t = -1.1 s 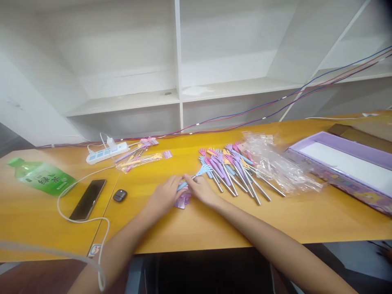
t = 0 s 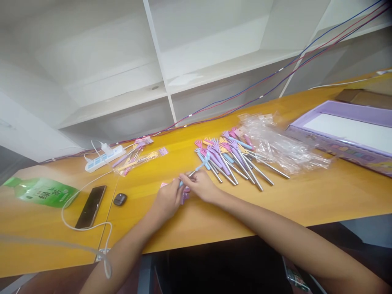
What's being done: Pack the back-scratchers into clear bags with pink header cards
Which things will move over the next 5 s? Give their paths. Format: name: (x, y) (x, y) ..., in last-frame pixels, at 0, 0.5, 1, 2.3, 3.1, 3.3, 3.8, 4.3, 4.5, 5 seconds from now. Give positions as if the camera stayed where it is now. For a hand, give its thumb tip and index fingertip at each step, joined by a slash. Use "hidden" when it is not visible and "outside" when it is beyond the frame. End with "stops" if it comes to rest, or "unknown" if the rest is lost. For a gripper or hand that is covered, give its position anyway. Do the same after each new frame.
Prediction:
blue back-scratcher: (191, 175) (198, 178) (207, 168) (218, 147) (216, 154) (218, 155) (224, 160) stops
yellow back-scratcher: (138, 163) (138, 163) (138, 163) (138, 163) (142, 167) (141, 169) (166, 185) (163, 222) stops
clear plastic bag: (142, 161) (142, 161) (142, 161) (142, 161) (147, 165) (145, 164) (171, 179) (164, 215) stops
pink header card: (163, 151) (163, 151) (163, 151) (163, 151) (166, 157) (158, 149) (191, 157) (180, 177) stops
left hand: (187, 187)/(183, 192) (186, 190)/(178, 203) (182, 191)/(174, 205) (170, 176)/(173, 175) (144, 168)/(142, 164) (145, 167)/(145, 167) (174, 185)/(170, 181) (180, 184)/(180, 179) stops
right hand: (181, 173)/(193, 185) (186, 177)/(203, 184) (209, 152)/(219, 166) (213, 153)/(215, 145) (208, 152)/(208, 152) (203, 157)/(202, 157) (187, 164)/(189, 164) (180, 181)/(184, 176) (181, 182)/(181, 179) (183, 182)/(180, 180)

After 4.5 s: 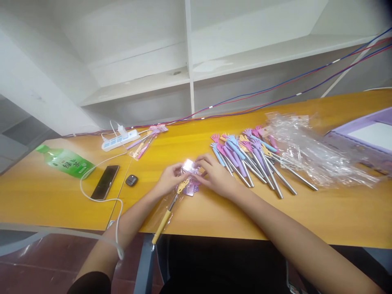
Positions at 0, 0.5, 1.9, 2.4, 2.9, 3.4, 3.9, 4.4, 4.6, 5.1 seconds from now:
yellow back-scratcher: (170, 207) (170, 209) (180, 209) (182, 211) (181, 213) (177, 215) (178, 214) (179, 214) (179, 214) (173, 214)
clear plastic bag: (171, 202) (171, 203) (180, 204) (183, 205) (181, 207) (178, 208) (178, 208) (180, 208) (180, 208) (174, 208)
pink header card: (189, 166) (189, 167) (192, 166) (194, 169) (196, 171) (192, 173) stops
left hand: (192, 174)/(192, 169) (194, 175)/(194, 170) (194, 175)/(194, 169) (196, 176)/(196, 171) (192, 179)/(193, 162) (187, 181)/(197, 160) (188, 180)/(196, 159) (190, 180)/(198, 161) (190, 180)/(199, 162) (191, 181)/(196, 163)
right hand: (194, 173)/(194, 170) (196, 173)/(193, 171) (198, 173)/(195, 170) (201, 171)/(199, 171) (205, 165)/(205, 163) (203, 165)/(201, 161) (207, 167)/(202, 165) (199, 170)/(199, 171) stops

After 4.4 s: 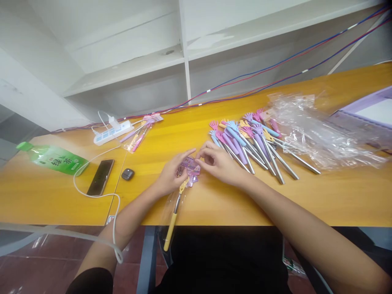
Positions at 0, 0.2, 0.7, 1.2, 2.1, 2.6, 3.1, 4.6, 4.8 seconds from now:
yellow back-scratcher: (176, 209) (176, 209) (171, 209) (171, 207) (173, 212) (173, 200) (193, 174) (202, 139) (199, 137)
clear plastic bag: (176, 203) (176, 203) (172, 202) (172, 201) (175, 204) (172, 194) (193, 164) (309, 101) hidden
left hand: (187, 171)/(195, 150) (187, 172)/(196, 151) (188, 172)/(193, 153) (184, 165)/(189, 149) (187, 174)/(200, 154) (176, 158)/(173, 136) (185, 160)/(173, 139) (176, 158)/(181, 167) (176, 157)/(181, 166)
right hand: (197, 160)/(197, 162) (197, 159)/(199, 163) (194, 159)/(197, 163) (194, 169)/(195, 164) (201, 165)/(200, 165) (202, 155)/(204, 157) (187, 165)/(192, 172) (310, 58)/(317, 71) (260, 103)/(262, 104)

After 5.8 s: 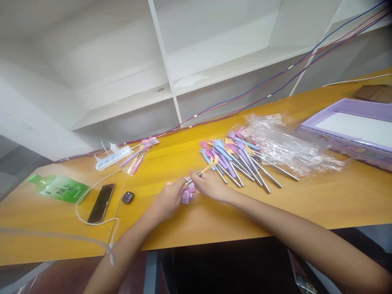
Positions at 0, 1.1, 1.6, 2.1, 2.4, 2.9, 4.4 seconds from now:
yellow back-scratcher: (197, 176) outside (197, 181) (230, 147) (229, 151) (244, 178) (244, 178)
pink back-scratcher: (138, 162) (138, 162) (138, 162) (139, 158) (142, 159) (173, 169) (177, 185)
clear plastic bag: (140, 159) (140, 159) (140, 159) (140, 156) (143, 157) (176, 164) (171, 191)
pink header card: hidden (143, 145) (143, 145) (147, 145) (148, 145) (188, 146) (186, 174)
left hand: (186, 187)/(187, 190) outside (187, 182)/(194, 178) (143, 164)/(141, 159) (141, 166)/(139, 162) (163, 180)/(166, 174) (188, 182)/(189, 182)

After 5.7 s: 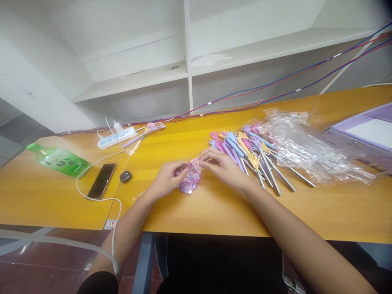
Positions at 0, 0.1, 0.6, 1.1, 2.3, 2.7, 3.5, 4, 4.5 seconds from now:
pink back-scratcher: (179, 174) (178, 174) (166, 166) (169, 162) (208, 151) (207, 150) (193, 135) (190, 136) (204, 164)
clear plastic bag: (175, 176) (175, 176) (174, 156) (178, 154) (215, 147) (223, 142) hidden hidden hidden
pink header card: (195, 165) (196, 165) (195, 174) (194, 183) hidden hidden hidden hidden hidden
left hand: (189, 170)/(192, 170) (188, 169)/(192, 169) (174, 155)/(174, 151) (177, 154)/(176, 146) (182, 163)/(181, 160) (185, 163)/(184, 161) (166, 155)/(169, 159) (168, 154)/(172, 160) (189, 170)/(189, 173)
right hand: (200, 163)/(199, 165) (201, 160)/(201, 163) (200, 160)/(198, 158) (196, 192)/(191, 175) (224, 136)/(226, 147) (227, 134)/(225, 146) unknown

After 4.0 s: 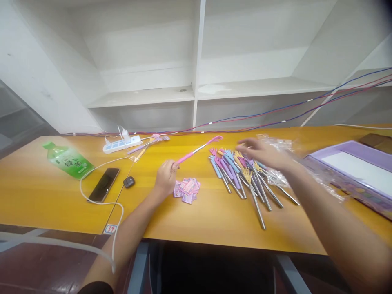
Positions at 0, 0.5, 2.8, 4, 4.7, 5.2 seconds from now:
pink back-scratcher: (197, 150) (208, 176) hidden hidden hidden hidden
purple back-scratcher: (140, 147) (140, 147) (144, 146) (217, 168) (213, 168) (218, 173)
clear bag with header card: (145, 145) (145, 145) (149, 144) (222, 164) (228, 160) (288, 143)
left hand: (177, 164)/(179, 170) (194, 181)/(193, 183) (144, 149)/(141, 145) (196, 178)/(195, 171) (193, 180)/(192, 177) (192, 187)/(185, 185)
right hand: (239, 148)/(240, 148) (203, 171)/(200, 179) unknown

